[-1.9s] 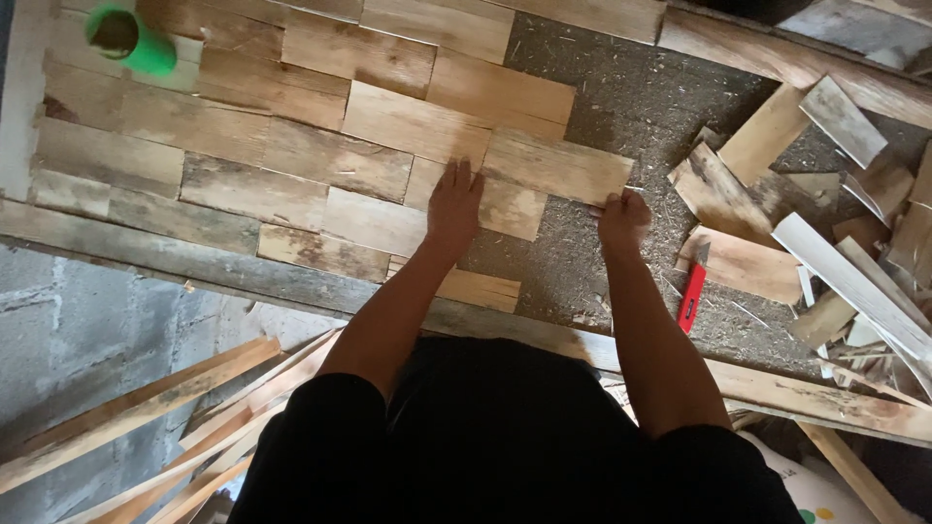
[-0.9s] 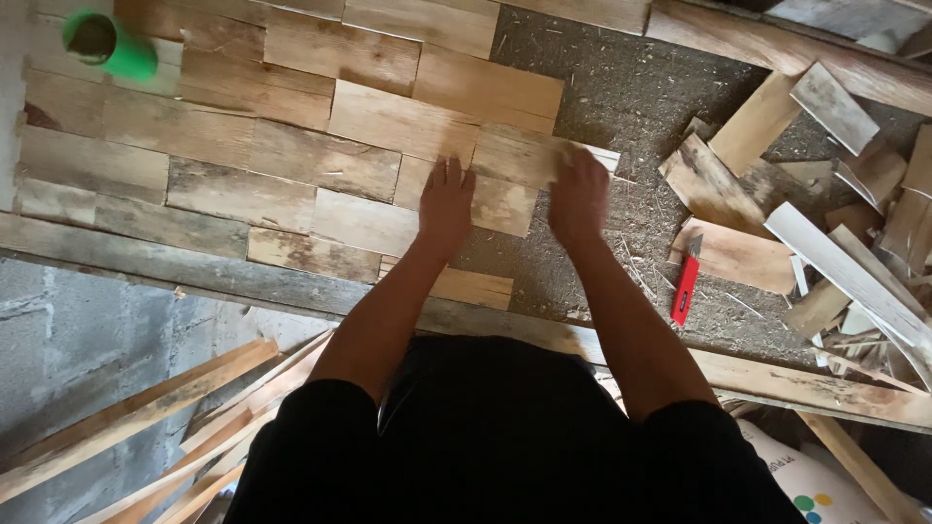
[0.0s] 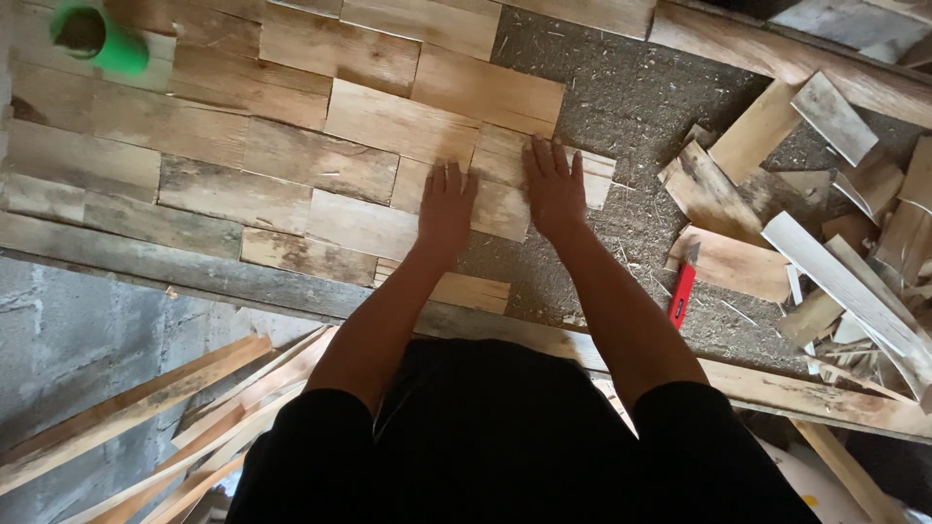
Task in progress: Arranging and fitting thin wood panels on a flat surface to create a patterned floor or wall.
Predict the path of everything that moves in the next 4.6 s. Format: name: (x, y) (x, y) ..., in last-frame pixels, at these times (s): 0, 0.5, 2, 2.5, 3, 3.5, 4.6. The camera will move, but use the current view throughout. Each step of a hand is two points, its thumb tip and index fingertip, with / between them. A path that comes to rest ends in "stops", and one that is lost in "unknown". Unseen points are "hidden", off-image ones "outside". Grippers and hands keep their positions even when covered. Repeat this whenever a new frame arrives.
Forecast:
left hand: (462, 207)/(471, 168) (467, 205)/(473, 167) (465, 210)/(472, 173) (512, 186)/(518, 155) stops
right hand: (529, 185)/(529, 142) (536, 193)/(532, 143) (552, 186)/(540, 153) (550, 188)/(541, 156) (550, 186)/(539, 157) (559, 142)/(567, 87) (571, 141)/(565, 82)

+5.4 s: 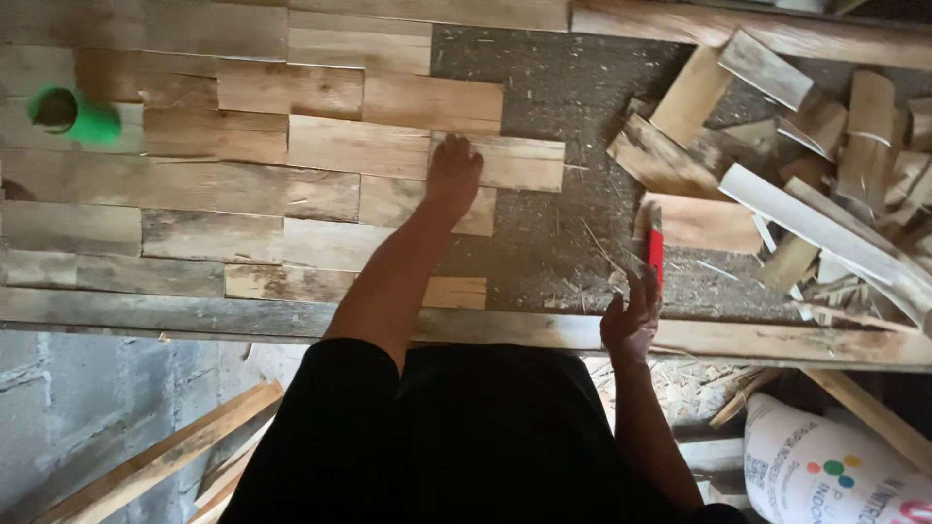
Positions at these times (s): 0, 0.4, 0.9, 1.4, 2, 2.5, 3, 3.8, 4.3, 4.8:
pale grey-streaked wood panel: (498, 162) (490, 189) stops
tan wood panel: (690, 96) (690, 96) (690, 96) (690, 96) (690, 96) (690, 96) (690, 96) (687, 103) (702, 124) (704, 194)
left hand: (468, 170)/(470, 155) (488, 266)/(481, 258) (440, 393)/(426, 391) (397, 406)/(386, 407) (392, 418)/(387, 419) (414, 435)/(411, 439) (424, 448)/(421, 450) (428, 445)/(426, 448) (430, 443)/(427, 447) (432, 437)/(429, 441)
right hand: (618, 296)/(630, 270) (612, 292)/(616, 273) (544, 349)/(540, 335) (526, 385)/(530, 371) (647, 285)/(654, 273) (704, 186)/(703, 176) (677, 155)/(692, 113) (652, 144)/(634, 119) (693, 184)/(651, 145) (712, 190)/(685, 142)

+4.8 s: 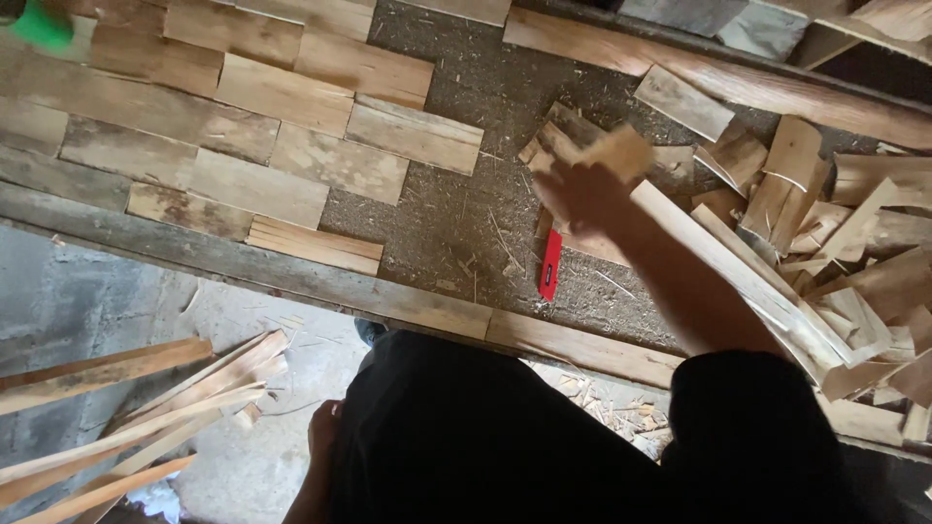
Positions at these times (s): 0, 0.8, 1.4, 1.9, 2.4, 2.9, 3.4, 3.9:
tan wood panel: (606, 167) (576, 204) stops
red utility knife: (550, 262) (550, 262) (550, 262) (550, 262) (550, 262) (544, 273) (583, 273) (583, 273)
long reddish wood strip: (735, 80) (720, 91) (712, 84) (714, 86) (714, 86) hidden hidden hidden
right hand: (622, 170)/(595, 118) (597, 76)/(601, 46) (601, 68)/(608, 35) (592, 97)/(593, 75) (607, 245)/(619, 232) (535, 278)/(558, 261) (544, 282)/(546, 273) (443, 282)/(449, 256)

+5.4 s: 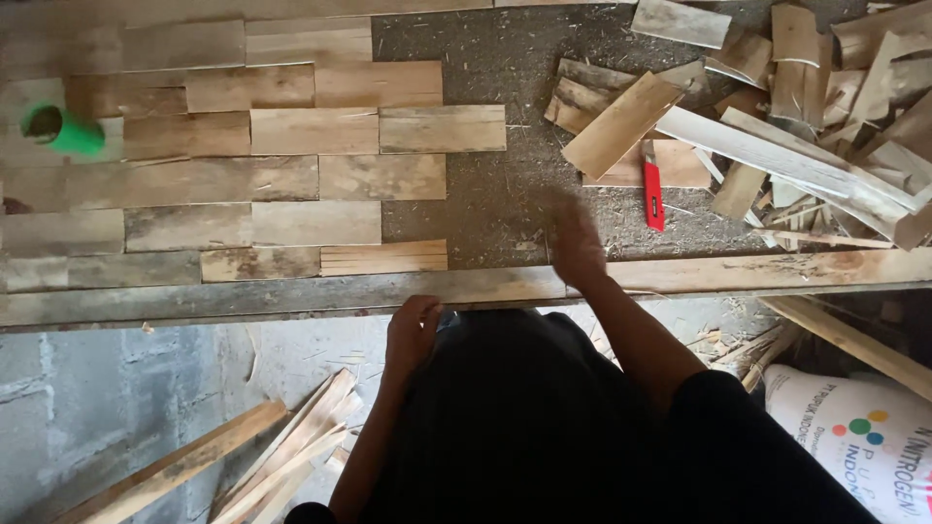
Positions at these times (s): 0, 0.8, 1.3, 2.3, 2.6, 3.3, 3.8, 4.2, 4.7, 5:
right hand: (556, 234)/(565, 201) (541, 244)/(529, 229) (505, 214)/(493, 184) (577, 236)/(571, 217) (577, 247)/(576, 215) (563, 236)/(567, 212) (575, 230)/(574, 210) (580, 216)/(579, 211) (575, 223)/(571, 209) (578, 243)/(573, 213)

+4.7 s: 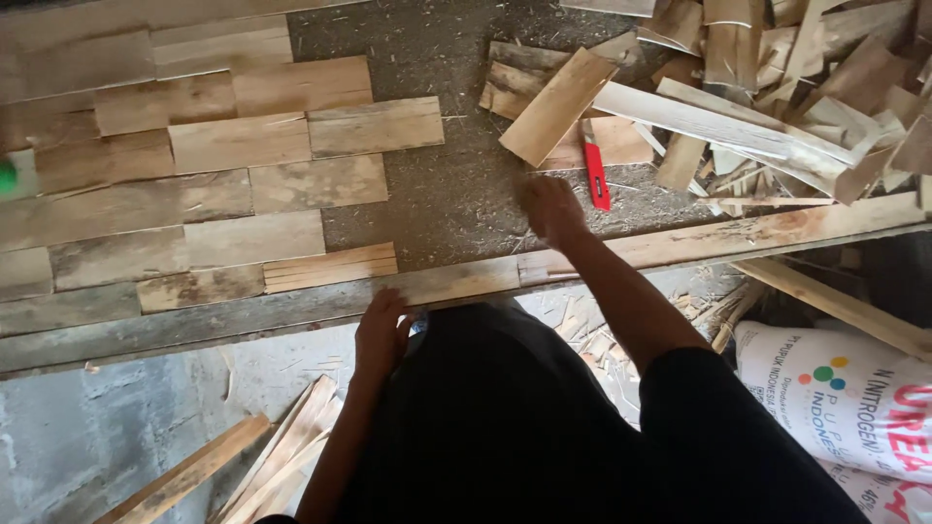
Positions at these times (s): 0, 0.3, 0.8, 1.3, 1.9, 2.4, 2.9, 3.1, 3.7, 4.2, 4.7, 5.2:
left hand: (411, 320)/(409, 311) (410, 319)/(407, 309) (410, 315)/(405, 304) (412, 310)/(403, 297) (416, 308)/(403, 295) (441, 289)/(430, 274) (475, 284)/(467, 249) (468, 267)/(467, 245) (468, 265)/(468, 248) (473, 273)/(472, 250) stops
right hand: (530, 214)/(524, 200) (534, 235)/(524, 206) (550, 224)/(549, 193) (526, 233)/(518, 222) (547, 224)/(533, 193) (568, 224)/(542, 216) (573, 233)/(558, 222) (572, 231)/(556, 216) (582, 198)/(579, 192) (717, 272)/(715, 275) (631, 230)/(641, 224) (582, 215)/(575, 210)

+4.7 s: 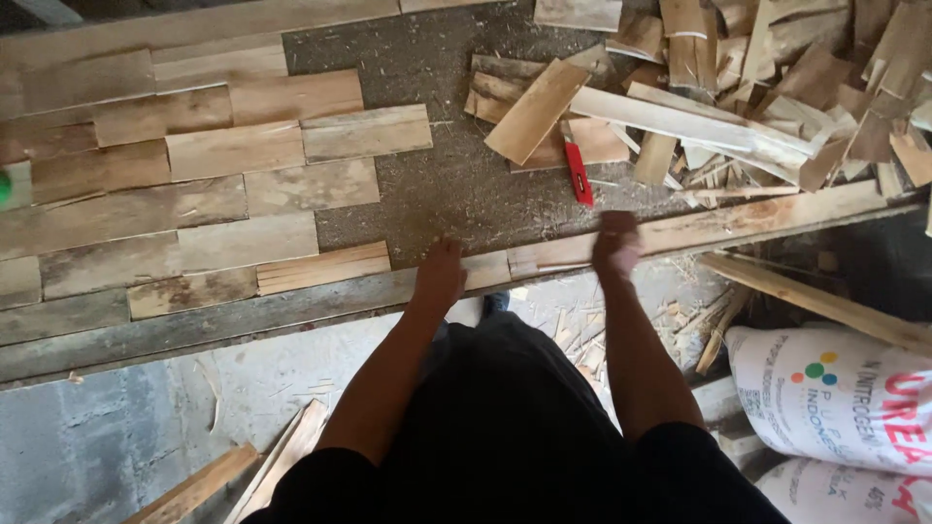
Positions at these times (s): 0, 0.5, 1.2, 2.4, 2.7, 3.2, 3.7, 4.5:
tan wood panel: (537, 112) (537, 112) (532, 116) (493, 136) (476, 171) (393, 207) (370, 207) (365, 210)
red utility knife: (577, 169) (577, 169) (577, 169) (573, 158) (569, 154) (478, 189) (449, 194) (439, 193)
left hand: (464, 273)/(459, 248) (464, 272)/(454, 247) (506, 169)/(501, 170) (438, 181)/(436, 167) (417, 206)/(414, 195) (345, 237)/(340, 231) (302, 268)/(277, 250) (309, 265)/(276, 245)
right hand: (609, 227)/(617, 221) (561, 213)/(555, 208) (717, 274)/(736, 262) (569, 172)/(572, 166) (550, 165)/(557, 173) (466, 202)/(471, 202) (435, 209)/(441, 210) (429, 210)/(433, 209)

